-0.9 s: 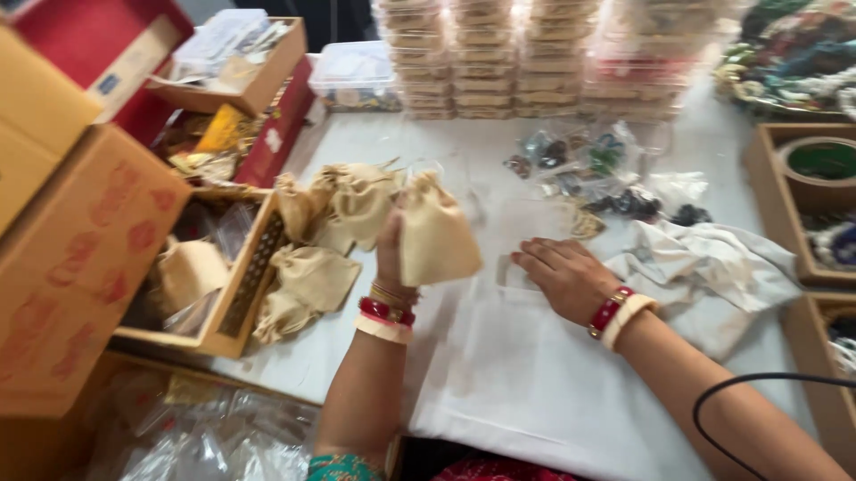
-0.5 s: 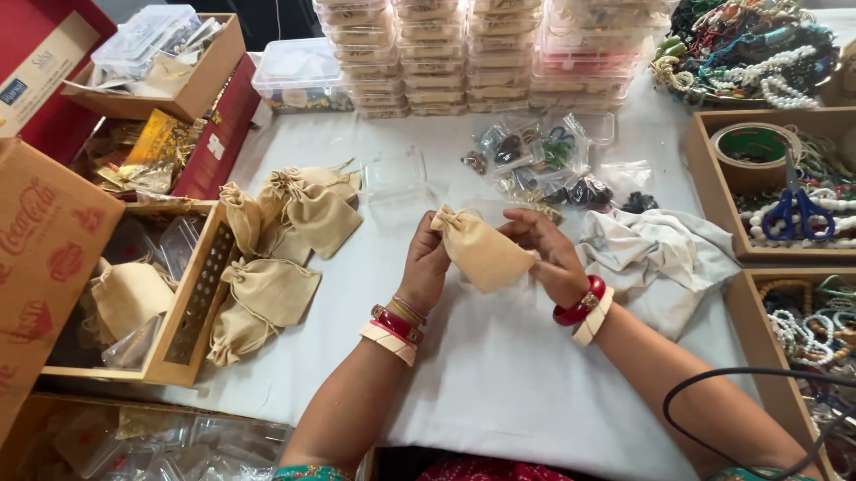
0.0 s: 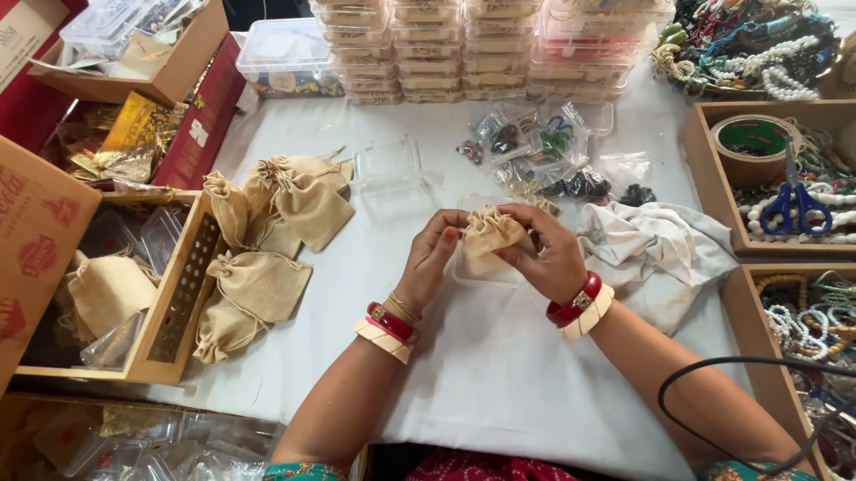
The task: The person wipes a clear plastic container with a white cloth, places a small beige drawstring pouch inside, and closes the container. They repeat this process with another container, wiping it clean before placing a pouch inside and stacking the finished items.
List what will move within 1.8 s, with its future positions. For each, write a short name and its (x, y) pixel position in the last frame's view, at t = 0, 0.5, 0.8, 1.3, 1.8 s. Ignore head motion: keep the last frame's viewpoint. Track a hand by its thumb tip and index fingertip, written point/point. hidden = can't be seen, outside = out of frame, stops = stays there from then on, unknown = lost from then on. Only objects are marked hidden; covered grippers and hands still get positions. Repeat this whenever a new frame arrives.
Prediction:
small beige drawstring pouch: (488, 240) (492, 252) (495, 259) stops
left hand: (461, 235)/(468, 223) (467, 254)/(468, 241) (478, 274)/(476, 246) (475, 270)/(473, 252) (476, 265)/(469, 252)
right hand: (495, 253)/(501, 208) (506, 257)/(509, 237) (513, 256)/(512, 245) (499, 261)/(502, 246) (520, 231)/(528, 228)

